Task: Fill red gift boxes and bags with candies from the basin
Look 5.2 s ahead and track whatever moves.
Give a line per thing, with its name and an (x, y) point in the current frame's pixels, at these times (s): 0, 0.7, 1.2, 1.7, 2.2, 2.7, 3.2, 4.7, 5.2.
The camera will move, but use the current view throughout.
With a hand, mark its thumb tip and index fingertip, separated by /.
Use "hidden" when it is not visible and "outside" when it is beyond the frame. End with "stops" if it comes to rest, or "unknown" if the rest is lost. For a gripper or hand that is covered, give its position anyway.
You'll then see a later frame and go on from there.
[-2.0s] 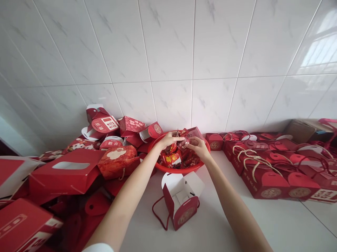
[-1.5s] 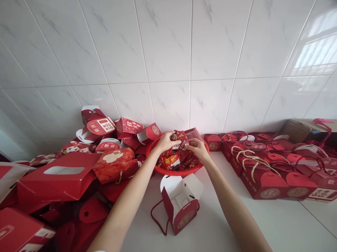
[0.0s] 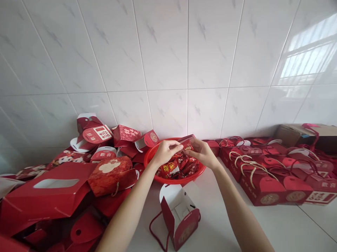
handful of red candy packets: (186, 143) (212, 136) (208, 136) (201, 143) (209, 139) (218, 136) (217, 135) (192, 142) (192, 140)
left hand: (184, 145)/(183, 150) (175, 156)/(173, 153) (177, 148)/(172, 145) (173, 148)/(175, 146) (181, 159)/(187, 158) (181, 162)/(182, 162) (178, 145)/(169, 150) (185, 140)/(181, 140) (187, 145)/(187, 143)
right hand: (185, 151)/(186, 147) (207, 139)/(209, 139) (203, 138)/(202, 138) (195, 140)/(196, 144) (203, 136)/(201, 136) (212, 133)/(209, 134) (210, 133)/(208, 134) (183, 146)/(187, 142) (185, 142)/(188, 141)

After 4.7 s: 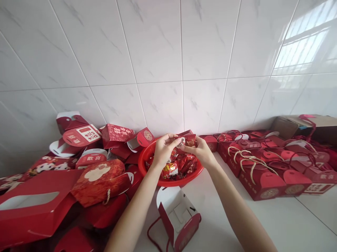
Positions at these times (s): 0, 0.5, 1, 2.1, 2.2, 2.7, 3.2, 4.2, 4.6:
handful of red candy packets: (190, 141) (189, 139) (189, 140) (201, 137) (202, 136) (209, 134) (209, 135) (207, 136) (212, 135)
left hand: (182, 139)/(177, 139) (183, 145)/(184, 142) (179, 143)/(178, 150) (181, 159)/(181, 164) (180, 160)/(182, 164) (179, 161)/(180, 160) (178, 146)/(174, 146) (175, 154)/(180, 154) (178, 162)/(180, 157)
right hand: (180, 147)/(183, 141) (182, 142)/(185, 140) (185, 138)/(188, 143) (202, 128)/(200, 129) (203, 128)/(202, 129) (209, 125)/(208, 128) (209, 125)/(207, 128) (204, 128)/(202, 130) (210, 127)/(207, 128)

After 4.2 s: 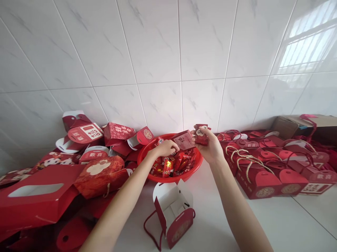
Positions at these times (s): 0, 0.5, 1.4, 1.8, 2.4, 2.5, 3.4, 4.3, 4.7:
handful of red candy packets: (202, 134) (207, 133) (196, 137) (190, 140) (189, 146) (189, 146) (191, 145) (193, 145) (194, 144)
left hand: (173, 152)/(178, 153) (177, 160)/(179, 156) (173, 141)/(172, 132) (162, 146)/(168, 140) (164, 152)/(171, 149) (160, 145)/(165, 142) (180, 160)/(181, 157) unknown
right hand: (199, 127)/(197, 128) (204, 126)/(202, 127) (192, 131)/(192, 133) (185, 134)/(187, 136) (185, 140)/(187, 142) (185, 140)/(187, 142) (188, 140)/(190, 141) (192, 139)/(193, 140) (193, 139)/(193, 140)

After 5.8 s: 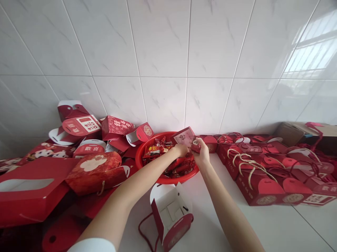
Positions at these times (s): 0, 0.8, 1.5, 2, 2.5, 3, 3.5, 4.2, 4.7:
red gift box with cord handles: (172, 216) (172, 216) (172, 216) (172, 216) (172, 216) (172, 216) (172, 216) (170, 225) (171, 226)
handful of red candy packets: (195, 145) (191, 147) (189, 146) (195, 145) (195, 145) (191, 146) (183, 160) (165, 211) (167, 225)
small orange-red wrapped candy: hidden hidden hidden hidden hidden (178, 145) (169, 199) hidden hidden
left hand: (190, 155)/(190, 153) (183, 141)/(166, 143) (191, 137)/(178, 142) (180, 165)/(181, 163) (189, 170)/(189, 170) (184, 147)/(183, 141) (172, 190)/(171, 181) (147, 232)/(153, 209) unknown
right hand: (196, 139)/(196, 140) (188, 142)/(190, 142) (182, 146)/(187, 143) (192, 141)/(197, 142) (193, 141)/(197, 142) (189, 143)/(191, 141) (175, 169)/(174, 157) (149, 228)/(156, 213) (165, 211)/(158, 211)

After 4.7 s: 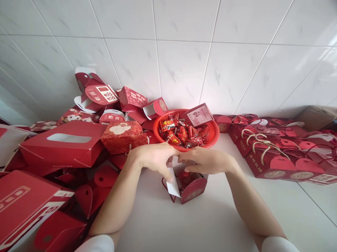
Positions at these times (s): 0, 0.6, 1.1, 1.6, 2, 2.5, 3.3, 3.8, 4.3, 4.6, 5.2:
red gift box with cord handles: (188, 181) (193, 185) (202, 179) (203, 178) (203, 177) (204, 177) (214, 188) (243, 180) (248, 178) (298, 216) hidden
handful of red candy packets: (187, 179) (193, 188) hidden hidden hidden hidden hidden hidden hidden hidden hidden
right hand: (186, 169)/(180, 169) (209, 188)/(206, 176) (216, 181)/(210, 159) (211, 179)/(208, 165) (210, 170)/(207, 157) (213, 171)/(216, 169) (225, 152)/(221, 151) (226, 140)/(231, 130) (243, 150)/(242, 142) (307, 170)/(303, 158) unknown

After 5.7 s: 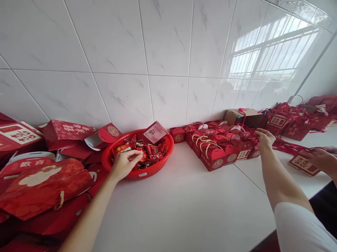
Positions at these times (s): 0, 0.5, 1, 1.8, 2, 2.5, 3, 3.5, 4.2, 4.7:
small red gift box with gold emblem: (103, 137) (103, 137) (104, 138) (164, 160) (165, 174) (158, 192) (158, 191) (155, 205) (162, 196) (153, 197)
left hand: (145, 155)/(143, 156) (144, 158)/(145, 158) (114, 140)/(107, 135) (155, 175)/(159, 179) (152, 192)/(158, 195) (136, 208)/(147, 202) (144, 199)/(149, 177) (156, 219)/(148, 196) (161, 205)/(150, 195) (146, 203)/(135, 201)

